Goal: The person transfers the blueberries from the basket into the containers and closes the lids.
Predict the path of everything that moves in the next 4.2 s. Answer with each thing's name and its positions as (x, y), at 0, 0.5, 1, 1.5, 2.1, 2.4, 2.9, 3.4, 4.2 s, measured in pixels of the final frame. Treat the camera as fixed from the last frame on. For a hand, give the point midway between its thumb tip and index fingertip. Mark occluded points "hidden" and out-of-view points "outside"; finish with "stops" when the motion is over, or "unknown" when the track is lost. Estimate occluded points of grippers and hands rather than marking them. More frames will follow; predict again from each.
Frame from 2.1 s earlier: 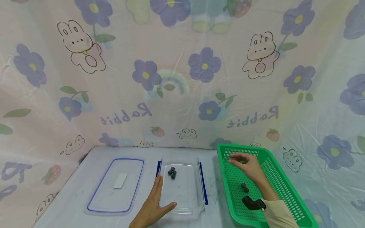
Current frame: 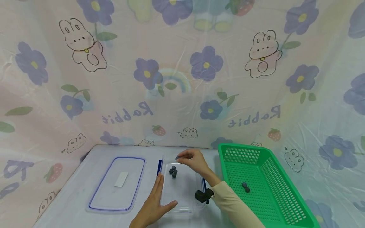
blueberry: (177, 159) (171, 162) (167, 166) (167, 171) (167, 176) (167, 180) stops
right hand: (179, 160) (172, 163) (169, 167) (169, 172) (168, 177) (169, 180) (169, 179) (167, 176) (174, 168)

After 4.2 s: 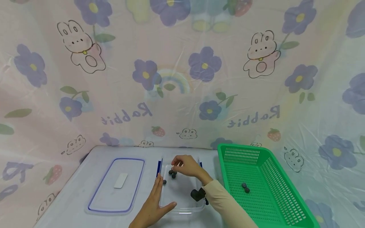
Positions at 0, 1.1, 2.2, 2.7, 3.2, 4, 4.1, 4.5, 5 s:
right hand: (173, 168) (198, 165) (239, 168) (242, 175) (244, 180) (247, 185) (247, 186) (247, 186) (246, 180)

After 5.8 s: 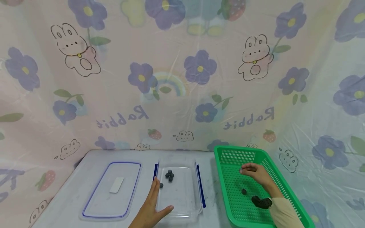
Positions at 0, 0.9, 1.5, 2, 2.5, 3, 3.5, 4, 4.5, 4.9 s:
blueberry: (241, 171) (233, 163) (220, 158) (205, 157) (188, 154) (173, 157) (168, 161) (168, 165) (165, 170) (164, 177)
right hand: (243, 170) (236, 163) (223, 160) (209, 159) (191, 154) (176, 158) (171, 161) (169, 165) (166, 170) (166, 177)

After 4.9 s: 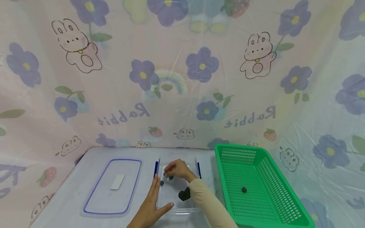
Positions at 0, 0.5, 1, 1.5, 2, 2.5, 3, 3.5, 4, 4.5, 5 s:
blueberry: (165, 174) (166, 181) (166, 183) stops
right hand: (166, 175) (167, 182) (167, 184) (166, 181) (166, 176) (167, 175) (170, 171) (178, 170) (196, 165) (228, 159) (237, 170)

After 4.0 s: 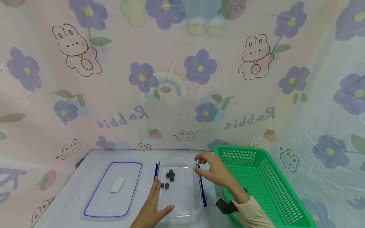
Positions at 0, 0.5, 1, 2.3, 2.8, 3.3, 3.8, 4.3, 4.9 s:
blueberry: (246, 191) (246, 191) (246, 191) (246, 191) (244, 192) (243, 186) (238, 174) (228, 165) (213, 159)
right hand: (195, 166) (227, 160) (237, 171) (246, 190) (247, 193) (246, 186) (241, 175) (231, 166) (216, 160)

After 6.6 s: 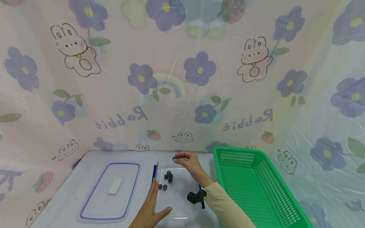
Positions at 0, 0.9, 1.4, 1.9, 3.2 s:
blueberry: (174, 158) (172, 162) (172, 165) (173, 168) (172, 170)
right hand: (175, 159) (174, 163) (173, 165) (174, 168) (175, 173)

